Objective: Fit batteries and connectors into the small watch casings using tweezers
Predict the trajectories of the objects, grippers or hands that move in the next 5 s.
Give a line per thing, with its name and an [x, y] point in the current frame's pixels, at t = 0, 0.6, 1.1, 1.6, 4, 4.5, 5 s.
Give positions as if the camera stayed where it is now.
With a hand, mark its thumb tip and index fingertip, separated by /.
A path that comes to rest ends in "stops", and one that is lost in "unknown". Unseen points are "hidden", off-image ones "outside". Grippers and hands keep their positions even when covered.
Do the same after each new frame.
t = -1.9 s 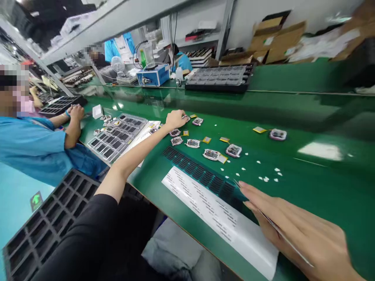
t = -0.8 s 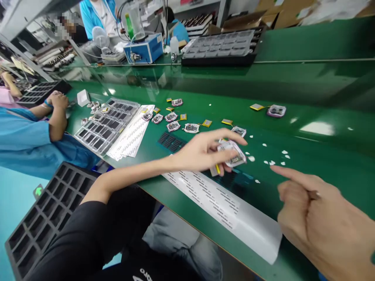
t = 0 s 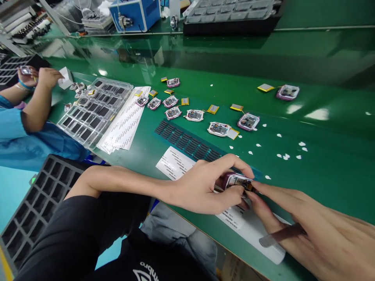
metal tweezers: [282, 234] [297, 227] [298, 228] [295, 233] hidden hidden [303, 189]
purple watch casing with yellow battery: [236, 183] [236, 180] [239, 185] [238, 186] [255, 223] [246, 210] [241, 201]
left hand: [243, 194]/[249, 180] [238, 186]/[256, 177] [245, 195]/[257, 185] [241, 195]/[257, 185] [245, 217]/[252, 218] [234, 207]/[235, 207] [246, 205]/[243, 200]
right hand: [255, 196]/[267, 178] [264, 222]/[265, 202] [267, 180]/[256, 168] [263, 186]/[257, 177] unknown

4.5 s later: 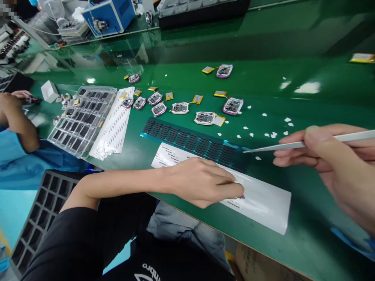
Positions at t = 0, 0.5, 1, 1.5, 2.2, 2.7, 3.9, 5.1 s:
metal tweezers: hidden [291, 165] [285, 173] [283, 174] hidden hidden [303, 153] hidden
purple watch casing with yellow battery: [239, 195] [233, 187] [231, 186] [232, 186] [236, 163] [235, 171] [236, 179] [233, 186]
left hand: [227, 194]/[230, 194] [237, 190]/[235, 186] [237, 189]/[236, 185] [239, 189]/[236, 185] [244, 165]/[248, 163] [242, 189]/[247, 168] [239, 192]/[255, 164] [233, 182]/[252, 177]

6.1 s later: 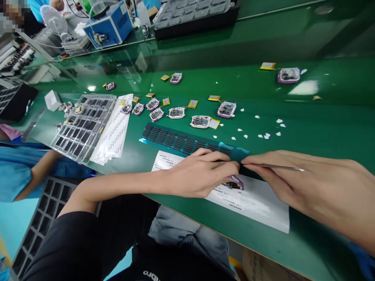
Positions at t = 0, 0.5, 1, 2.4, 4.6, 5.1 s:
metal tweezers: [274, 166] [307, 162] hidden [243, 208] hidden [269, 198]
purple watch casing with yellow battery: [233, 183] [246, 208] [216, 141] [211, 147] [218, 149] [218, 150]
left hand: [229, 177]/[231, 176] [224, 186]/[232, 191] [225, 140]/[215, 150] [230, 148]/[198, 150] [224, 149]/[220, 138] [229, 152]/[220, 140]
right hand: [268, 172]/[244, 167] [278, 158]/[271, 134] unknown

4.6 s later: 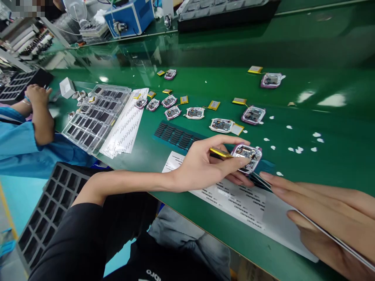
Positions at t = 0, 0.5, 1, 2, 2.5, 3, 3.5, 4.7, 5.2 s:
metal tweezers: hidden [311, 226] [296, 229] hidden hidden hidden [344, 252] outside [329, 220]
purple watch casing with yellow battery: [246, 158] [246, 160] [247, 166] [250, 165] [224, 96] [174, 68] stops
purple watch casing with yellow battery: [171, 74] [171, 74] [171, 74] [171, 74] [171, 74] [157, 75] [152, 75] [279, 173] [256, 194]
left hand: [256, 161]/[251, 147] [266, 165]/[252, 150] [258, 164]/[253, 156] [260, 161]/[260, 149] [222, 102]/[228, 84] [162, 72]/[156, 66] [155, 75]/[150, 73] [262, 158]/[264, 149] [256, 184]/[264, 176]

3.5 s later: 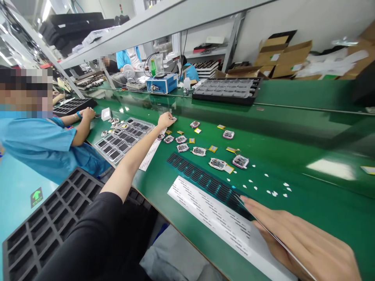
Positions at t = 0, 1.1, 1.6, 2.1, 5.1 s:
metal tweezers: [274, 236] [304, 233] [282, 234] [263, 235] [263, 233]
purple watch casing with yellow battery: [173, 119] [237, 182] [228, 192] stops
left hand: [175, 119]/[172, 117] [240, 185]/[242, 180] [237, 201]/[244, 200] [233, 204]/[245, 203] [236, 206]/[244, 207]
right hand: [258, 216]/[253, 206] [274, 212]/[259, 210] unknown

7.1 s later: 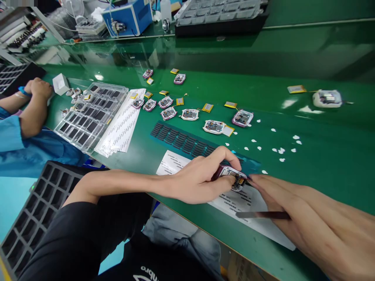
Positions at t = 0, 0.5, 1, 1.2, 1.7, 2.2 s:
metal tweezers: [270, 215] [259, 216] [286, 223] [300, 226] [294, 196] [346, 168]
purple watch casing with yellow battery: [233, 178] [231, 180] [225, 183] [226, 187] [239, 188] [237, 188]
left hand: [236, 180]/[235, 170] [234, 183]/[234, 173] [233, 186]/[232, 183] [236, 191]/[233, 189] [247, 200]/[256, 179] [247, 194]/[242, 194]
right hand: [273, 212]/[259, 181] [267, 221]/[255, 177] unknown

